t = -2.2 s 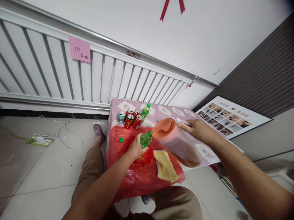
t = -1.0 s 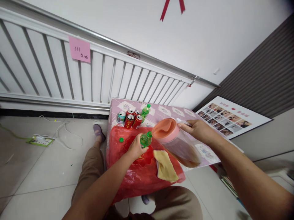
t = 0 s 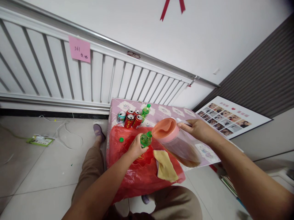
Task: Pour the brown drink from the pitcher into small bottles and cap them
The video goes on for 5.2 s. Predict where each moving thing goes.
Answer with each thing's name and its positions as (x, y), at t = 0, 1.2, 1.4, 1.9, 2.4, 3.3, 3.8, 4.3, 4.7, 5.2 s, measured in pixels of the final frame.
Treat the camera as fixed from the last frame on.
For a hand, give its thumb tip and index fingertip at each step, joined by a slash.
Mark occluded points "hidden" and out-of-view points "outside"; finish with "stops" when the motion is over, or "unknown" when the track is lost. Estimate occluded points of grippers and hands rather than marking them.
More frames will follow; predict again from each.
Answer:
clear pitcher with orange lid: (175, 142) (175, 142) (175, 142) (175, 142) (175, 142) (176, 142) (177, 141) (179, 138) (178, 138) (168, 119)
right hand: (174, 123)/(187, 131) (175, 123)/(186, 131) (175, 123)/(186, 131) (175, 123)/(185, 131) (174, 123)/(184, 131) (175, 123)/(183, 130) (175, 123)/(184, 130) (178, 125)/(186, 133) (184, 127)/(189, 136) (180, 119)/(179, 127)

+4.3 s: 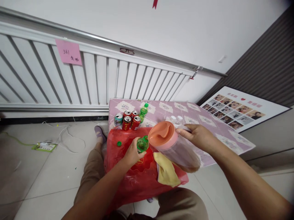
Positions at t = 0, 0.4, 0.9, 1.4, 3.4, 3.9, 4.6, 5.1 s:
clear pitcher with orange lid: (174, 147) (173, 146) (163, 122) (156, 125) stops
small green plastic bottle: (142, 145) (142, 146) (141, 150) (140, 155) (139, 153) stops
green bottle cap: (119, 144) (119, 144) (119, 144) (119, 144) (119, 144) (124, 153) (133, 173) (157, 155)
left hand: (145, 152)/(140, 138) (145, 153)/(140, 139) (144, 157)/(138, 142) (141, 162)/(138, 146) (118, 143)/(120, 143) (123, 145)/(125, 144) (141, 174)/(145, 172) (139, 161)/(136, 144)
right hand: (174, 129)/(184, 137) (181, 130)/(189, 139) (178, 119)/(178, 128) (169, 127)/(166, 134) (152, 176)/(149, 175) (149, 178)/(147, 177) (141, 180)/(133, 167) (156, 156)/(155, 149)

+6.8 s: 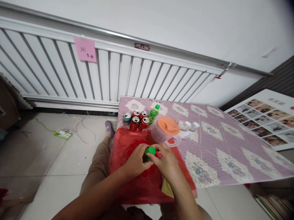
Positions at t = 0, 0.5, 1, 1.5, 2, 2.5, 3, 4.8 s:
yellow cloth: (167, 186) (167, 186) (167, 186) (167, 186) (167, 186) (167, 186) (167, 186) (145, 148)
right hand: (150, 152)/(151, 150) (147, 152)/(154, 144) (149, 153)/(152, 148) (155, 157)/(153, 151) (159, 155)/(153, 151) (151, 153)/(150, 146) (166, 159)/(169, 151) (151, 155)/(148, 138)

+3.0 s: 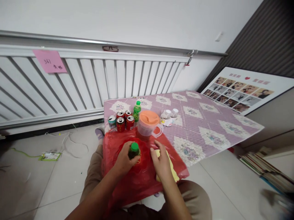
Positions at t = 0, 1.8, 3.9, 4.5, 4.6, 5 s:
small green plastic bottle: (134, 153) hidden (129, 153) (127, 153) (126, 153) (130, 152)
green bottle cap: (134, 147) hidden (130, 147) (128, 148) (129, 147) (131, 144)
yellow cloth: (171, 169) (127, 144) (137, 154) (136, 152) (134, 152) (139, 156)
left hand: (137, 156)/(135, 143) (136, 157)/(138, 146) (133, 157)/(130, 144) (131, 155)/(127, 142) (131, 154)/(128, 143) (128, 157)/(129, 143)
right hand: (151, 149)/(153, 141) (135, 149)/(129, 134) (137, 154)/(140, 143) (136, 156)/(141, 141) (135, 155)/(140, 140) (138, 155)/(141, 145)

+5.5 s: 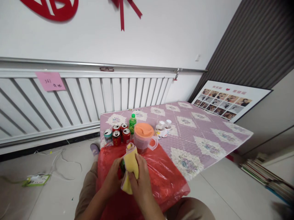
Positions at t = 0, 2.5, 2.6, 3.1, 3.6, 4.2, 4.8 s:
yellow cloth: (130, 167) (133, 177) (133, 176) (132, 175) (131, 172) (129, 176) (132, 178)
right hand: (132, 169)/(136, 154) (134, 171)/(135, 161) (134, 170)/(135, 160) (133, 170)/(134, 159) (132, 170)/(134, 156) (133, 183)/(130, 166) (135, 181)/(133, 165)

